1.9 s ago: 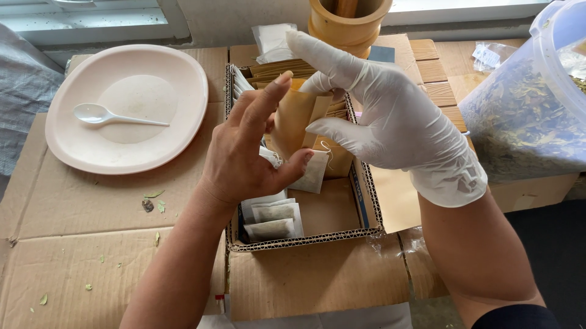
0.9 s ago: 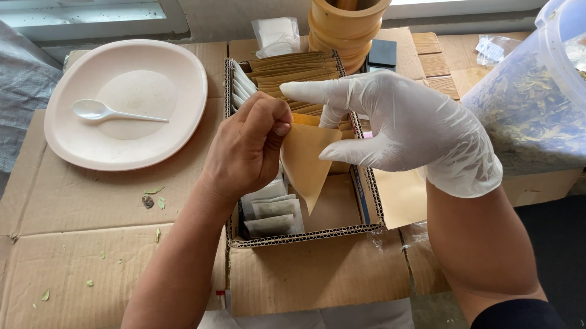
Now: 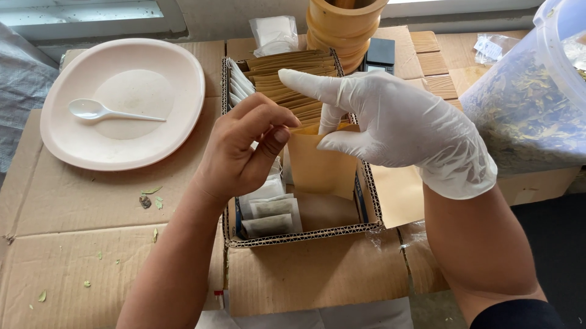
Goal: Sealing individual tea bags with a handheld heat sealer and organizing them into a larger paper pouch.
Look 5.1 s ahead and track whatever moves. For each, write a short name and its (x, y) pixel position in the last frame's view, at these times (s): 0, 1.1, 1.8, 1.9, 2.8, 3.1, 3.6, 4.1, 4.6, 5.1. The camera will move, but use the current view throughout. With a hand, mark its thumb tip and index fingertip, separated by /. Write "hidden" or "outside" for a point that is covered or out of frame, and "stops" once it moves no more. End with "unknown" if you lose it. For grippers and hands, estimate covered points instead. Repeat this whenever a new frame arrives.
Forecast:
brown paper pouch: (322, 164) (310, 186) (313, 175) (312, 174) (310, 161) (309, 160) stops
white filled tea bag: hidden hidden (303, 130) (303, 127) (315, 74) (314, 80) (314, 81) (313, 83) stops
left hand: (286, 129)/(294, 126) (284, 152)/(291, 156) (295, 153)/(290, 150) (295, 153)/(291, 148) (296, 134)/(298, 131) (293, 131)/(295, 129) (291, 127)/(291, 126) stops
right hand: (327, 139)/(283, 75) (315, 123)/(289, 74) (291, 132)/(285, 114) (303, 125)/(289, 108) (339, 53)/(328, 49) (337, 57)/(327, 54) (338, 59)/(326, 56) (337, 61)/(327, 57) (333, 61)/(326, 60) (331, 62)/(326, 57)

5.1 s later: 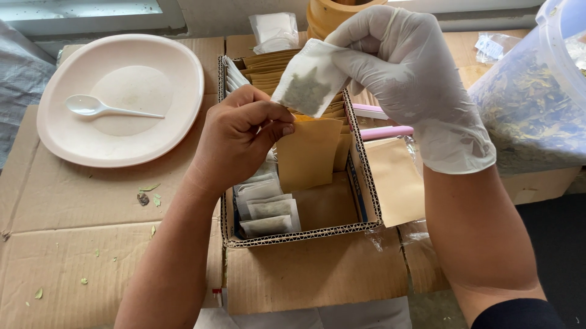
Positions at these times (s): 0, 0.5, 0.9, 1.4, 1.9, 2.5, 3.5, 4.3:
white filled tea bag: (310, 79) (317, 84) (319, 86) (323, 83) (324, 88) (320, 101) (323, 105) (314, 108)
left hand: (290, 123)/(291, 122) (293, 124)/(290, 121) (298, 131)/(272, 110) (293, 131)/(259, 100) (295, 133)/(262, 102) (294, 145)/(285, 97) (301, 145)/(272, 117) (297, 133)/(267, 103)
right hand: (333, 58)/(328, 52) (342, 64)/(330, 58) (341, 67)/(329, 63) (337, 97)/(317, 77) (330, 98)/(314, 77) (335, 112)/(314, 90) (335, 119)/(308, 97) (314, 111)/(300, 71)

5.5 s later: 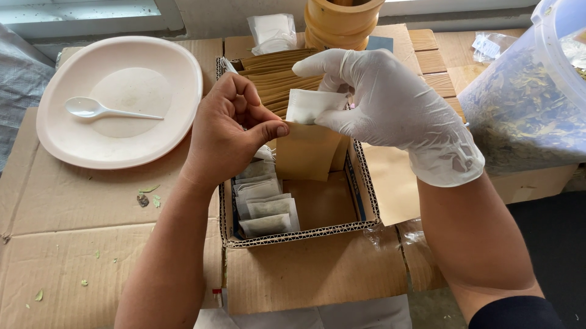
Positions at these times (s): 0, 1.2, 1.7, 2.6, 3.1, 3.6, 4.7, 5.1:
brown paper pouch: (307, 152) (302, 149) (302, 149) (306, 149) (304, 155) (307, 149) (295, 117) (294, 111)
white filled tea bag: (313, 108) (313, 109) (312, 112) (314, 114) (314, 112) (324, 96) (330, 83) hidden
left hand: (289, 128)/(253, 109) (288, 123)/(251, 113) (289, 124)/(252, 114) (288, 125)/(252, 112) (290, 131)/(252, 115) (291, 133)/(267, 108) (291, 133)/(284, 99) (288, 149)/(286, 81)
right hand: (317, 113)/(297, 73) (317, 127)/(288, 73) (301, 117)/(283, 70) (299, 125)/(281, 57) (317, 129)/(282, 64) (324, 116)/(296, 48) (327, 105)/(294, 27) (322, 98)/(299, 17)

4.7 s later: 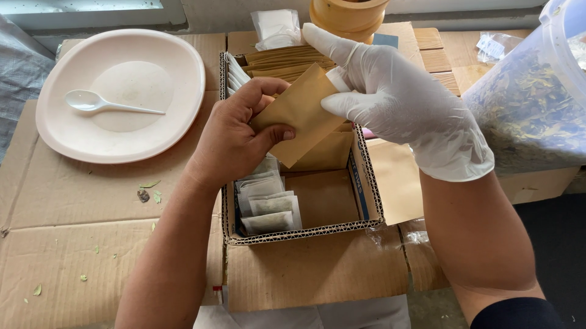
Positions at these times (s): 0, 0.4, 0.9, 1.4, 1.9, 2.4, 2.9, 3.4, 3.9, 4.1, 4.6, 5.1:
brown paper pouch: (300, 114) (299, 108) (301, 110) (300, 106) (299, 106) (294, 108) (288, 102) (290, 108) (296, 128) (295, 122) (293, 118) (292, 118)
left hand: (296, 131)/(289, 96) (292, 147)/(292, 78) (297, 141)/(299, 84) (300, 135)/(295, 94) (300, 137)/(297, 93) (304, 136)/(294, 108) (297, 126)/(286, 103) (303, 134)/(290, 106) (301, 137)/(296, 120) (296, 134)/(293, 113) (295, 131)/(293, 104) (294, 132)/(291, 107)
right hand: (334, 102)/(302, 22) (329, 96)/(307, 12) (322, 113)/(297, 25) (304, 120)/(299, 15) (311, 114)/(297, 16) (301, 110)/(287, 21) (305, 92)/(306, 74) (315, 103)/(290, 16) (308, 116)/(273, 54) (313, 102)/(289, 33) (346, 93)/(326, 18) (332, 89)/(318, 3)

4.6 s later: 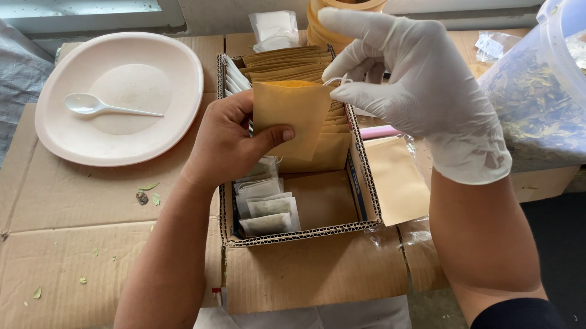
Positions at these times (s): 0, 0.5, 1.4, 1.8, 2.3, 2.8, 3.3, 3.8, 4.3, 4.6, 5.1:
brown paper pouch: (290, 119) (289, 119) (292, 122) (292, 122) (295, 130) (299, 132) (293, 122) (291, 125) (303, 117) (305, 122) (301, 127)
left hand: (292, 132)/(290, 105) (291, 133)/(288, 108) (295, 137)/(289, 116) (296, 136)/(290, 117) (300, 141)/(289, 127) (298, 144)/(287, 126) (299, 137)/(282, 122) (304, 145)/(280, 84) (280, 115)/(261, 105) (284, 116)/(259, 102) (294, 140)/(269, 83)
right hand: (341, 93)/(320, 19) (328, 90)/(312, 4) (313, 83)/(304, 5) (300, 92)/(289, 34) (317, 104)/(273, 46) (305, 103)/(292, 18) (323, 93)/(310, 9) (323, 102)/(301, 42) (336, 84)/(330, 15) (327, 99)/(318, 33) (331, 100)/(318, 37)

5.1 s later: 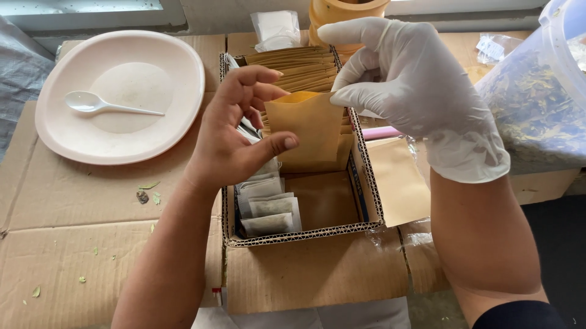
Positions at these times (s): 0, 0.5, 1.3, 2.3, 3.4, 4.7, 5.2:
brown paper pouch: (305, 126) (312, 136) (308, 143) (314, 144) (315, 127) stops
pink handheld heat sealer: (379, 128) (379, 128) (379, 128) (379, 128) (379, 128) (379, 128) (388, 119)
left hand: (297, 140)/(273, 82) (297, 136)/(281, 109) (304, 144)/(290, 108) (299, 133)/(289, 115) (316, 145)/(299, 80) (417, 130)/(419, 111) (411, 122)/(403, 113)
right hand: (335, 99)/(322, 36) (341, 113)/(315, 61) (335, 119)/(305, 71) (341, 130)/(308, 92) (327, 122)/(302, 77) (432, 112)/(428, 114) (410, 132)/(411, 108)

